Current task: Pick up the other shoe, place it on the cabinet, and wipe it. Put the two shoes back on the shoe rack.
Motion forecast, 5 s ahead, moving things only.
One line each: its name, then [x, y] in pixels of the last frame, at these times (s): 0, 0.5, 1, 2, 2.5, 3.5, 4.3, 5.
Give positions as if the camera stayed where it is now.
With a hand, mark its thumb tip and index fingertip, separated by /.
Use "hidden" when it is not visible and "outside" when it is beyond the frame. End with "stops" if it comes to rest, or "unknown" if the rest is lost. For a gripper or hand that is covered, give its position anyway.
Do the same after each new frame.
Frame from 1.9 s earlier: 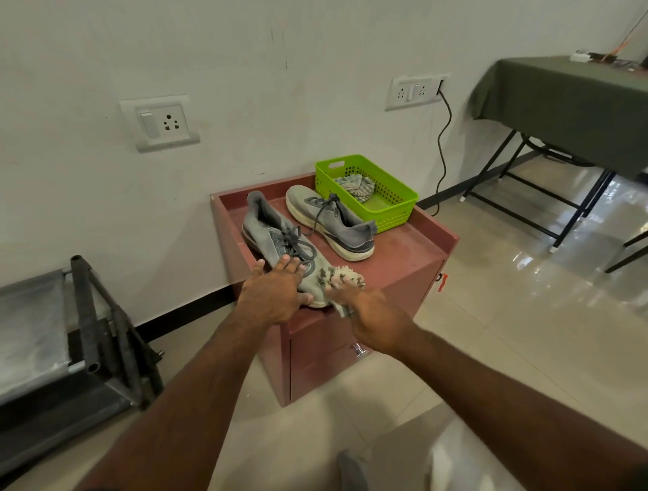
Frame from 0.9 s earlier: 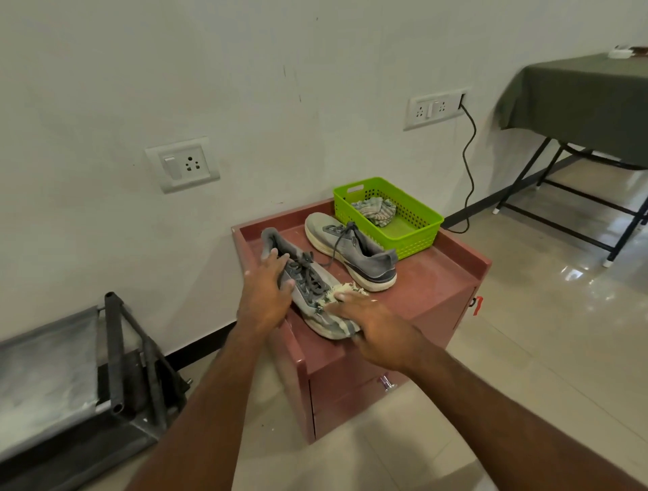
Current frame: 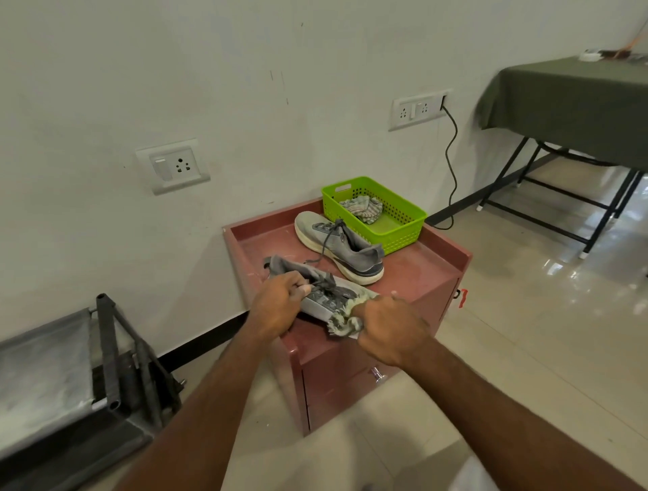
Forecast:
grey sneaker: [320, 295] [321, 305] [289, 252] [279, 271] [296, 261] [305, 259] outside outside
grey sneaker: [339, 246] [339, 246] [339, 246] [339, 246] [339, 246] [339, 245] [86, 320] outside
checked cloth: [347, 315] [345, 293] [388, 242] [310, 284] [415, 252] [401, 277] stops
left hand: [309, 286]/[305, 297] [303, 304]/[304, 281] [264, 256]/[253, 256] [278, 296]/[251, 267] [307, 297]/[298, 262] [316, 287]/[306, 284] [10, 417]/outside outside
right hand: [365, 323]/[356, 319] [363, 300]/[354, 292] [399, 265]/[389, 230] [310, 291]/[298, 280] [433, 250]/[438, 242] [359, 264]/[367, 253] [97, 342]/[122, 322] outside

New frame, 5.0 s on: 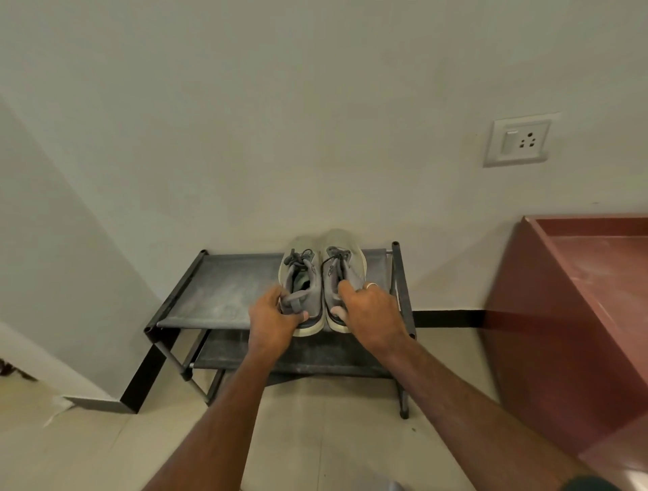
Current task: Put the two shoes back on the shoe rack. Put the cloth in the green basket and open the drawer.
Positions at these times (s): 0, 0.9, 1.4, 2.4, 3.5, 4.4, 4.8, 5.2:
left hand: [308, 317]/[294, 307] outside outside outside outside outside outside [622, 490]/[611, 436]
right hand: [335, 315]/[346, 297] outside outside outside outside outside outside outside

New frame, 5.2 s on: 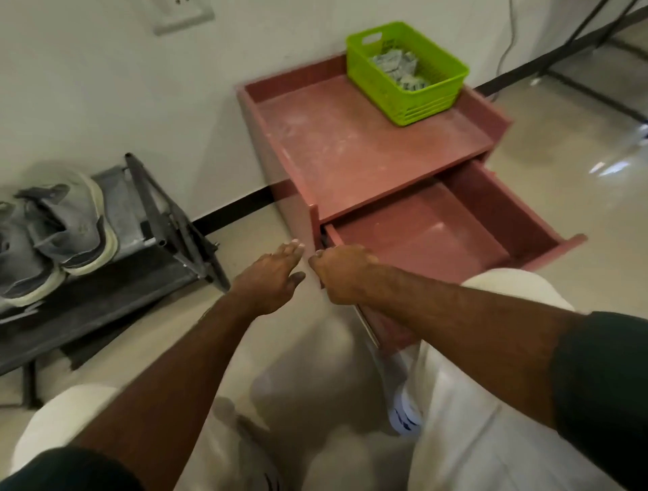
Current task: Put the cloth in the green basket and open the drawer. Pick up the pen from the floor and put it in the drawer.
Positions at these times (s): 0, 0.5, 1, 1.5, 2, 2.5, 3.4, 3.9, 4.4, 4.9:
white marker with black cap: hidden hidden outside outside outside outside outside outside outside [324, 274]
pair of white batteries: hidden hidden [99, 486] [99, 486] [99, 486] outside outside [96, 487] [48, 345] [372, 237]
left hand: [303, 272]/[301, 242] [153, 322]/[145, 283] outside outside outside outside outside outside [24, 412]/[10, 422] [319, 308]/[313, 310]
right hand: [329, 281]/[319, 264] [179, 327]/[160, 290] [23, 465]/[15, 455] [80, 468]/[80, 471] outside outside/[94, 481] outside/[92, 486] [94, 488]/[98, 478] [41, 351]/[51, 341] [370, 244]/[379, 243]

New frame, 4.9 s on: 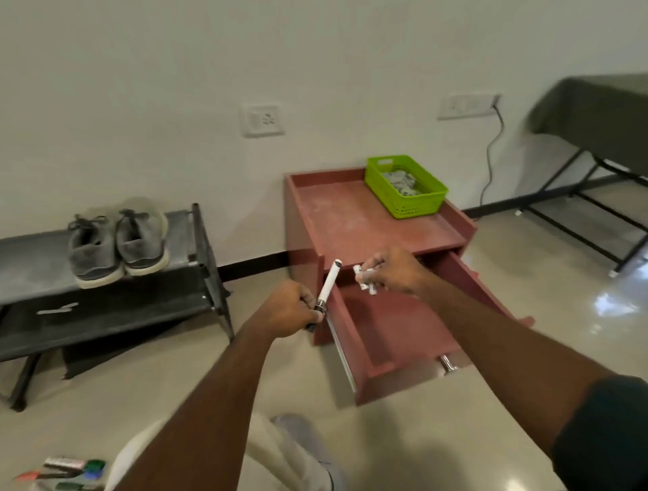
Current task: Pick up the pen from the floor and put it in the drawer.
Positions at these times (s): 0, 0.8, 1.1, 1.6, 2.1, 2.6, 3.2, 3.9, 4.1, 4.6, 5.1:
white marker with black cap: [326, 291] [400, 318] [400, 327] [409, 338] stops
pair of white batteries: [364, 277] [425, 332] stops
thin blue pen: outside outside outside outside outside outside outside outside [27, 485] [41, 346] [304, 259]
black pen with teal cap: [89, 490] [89, 490] [89, 490] [89, 490] [89, 490] [89, 490] [89, 490] [83, 486] [67, 464] [87, 332] [349, 246]
left hand: [317, 322]/[312, 322] [396, 335]/[383, 327] [394, 342]/[384, 337] [367, 286]/[359, 287] [141, 285]/[129, 292] outside outside outside outside [35, 388]/[31, 398] [288, 286]/[283, 293]
right hand: [362, 284]/[370, 284] [421, 339]/[430, 335] [418, 342]/[425, 337] [394, 281]/[392, 282] [176, 296]/[178, 296] [65, 432]/[65, 429] [79, 481]/[85, 474] [103, 488]/[109, 471] [84, 479]/[94, 466] [121, 343]/[131, 345] [372, 267]/[373, 270]

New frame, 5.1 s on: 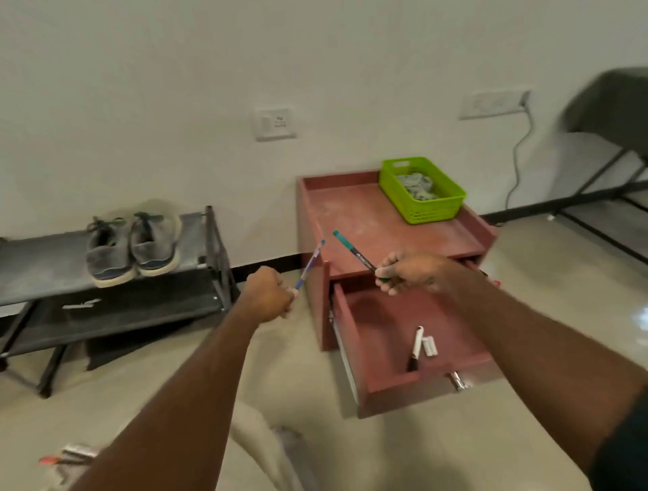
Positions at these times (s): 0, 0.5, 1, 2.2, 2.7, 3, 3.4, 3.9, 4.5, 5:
thin blue pen: [309, 266] [402, 312] [422, 339] stops
black pen with teal cap: [356, 254] [445, 323] [447, 341] hidden hidden hidden hidden hidden hidden hidden
pair of white batteries: [55, 480] [55, 480] [55, 480] [55, 480] [55, 480] [55, 480] [55, 480] [53, 482] [57, 480] [68, 471]
left hand: [292, 293]/[285, 300] [391, 331]/[385, 328] [415, 338]/[401, 333] outside outside [47, 489]/[46, 489] [44, 490]/outside [48, 483]/outside [63, 485]/outside [69, 481]/[65, 484]
right hand: [380, 276]/[381, 280] [464, 336]/[474, 336] [451, 330]/[457, 324] [73, 407]/[60, 395] [85, 448]/[84, 444] [68, 458]/[66, 459] [48, 464]/[62, 461] [54, 476]/[74, 466] [89, 456]/[101, 445] [99, 454]/[102, 447]

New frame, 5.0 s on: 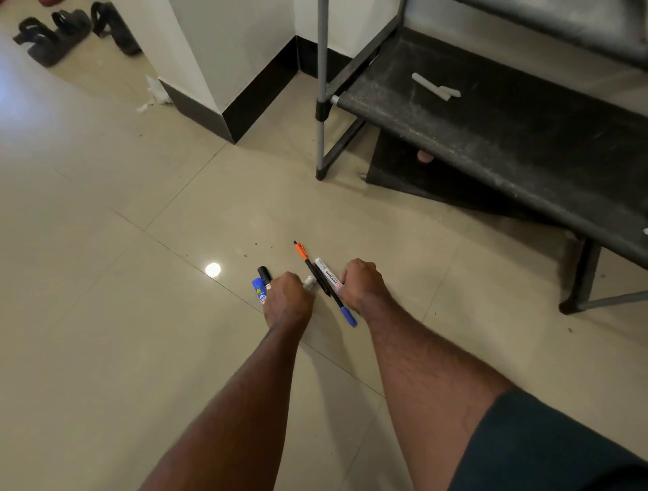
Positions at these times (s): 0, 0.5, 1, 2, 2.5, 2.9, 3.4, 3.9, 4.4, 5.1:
pair of white batteries: [309, 282] [420, 179] hidden outside hidden hidden hidden hidden hidden hidden
white marker with green cap: [332, 278] [439, 245] hidden outside hidden hidden hidden hidden hidden hidden
black pen with blue cap: [338, 301] [338, 301] [338, 301] [338, 301] [338, 301] [338, 301] [338, 301] [338, 301] [338, 301] [326, 282]
left hand: [306, 293]/[301, 292] [426, 199]/[413, 196] unknown
right hand: [338, 290]/[342, 284] [471, 254]/[478, 250] unknown

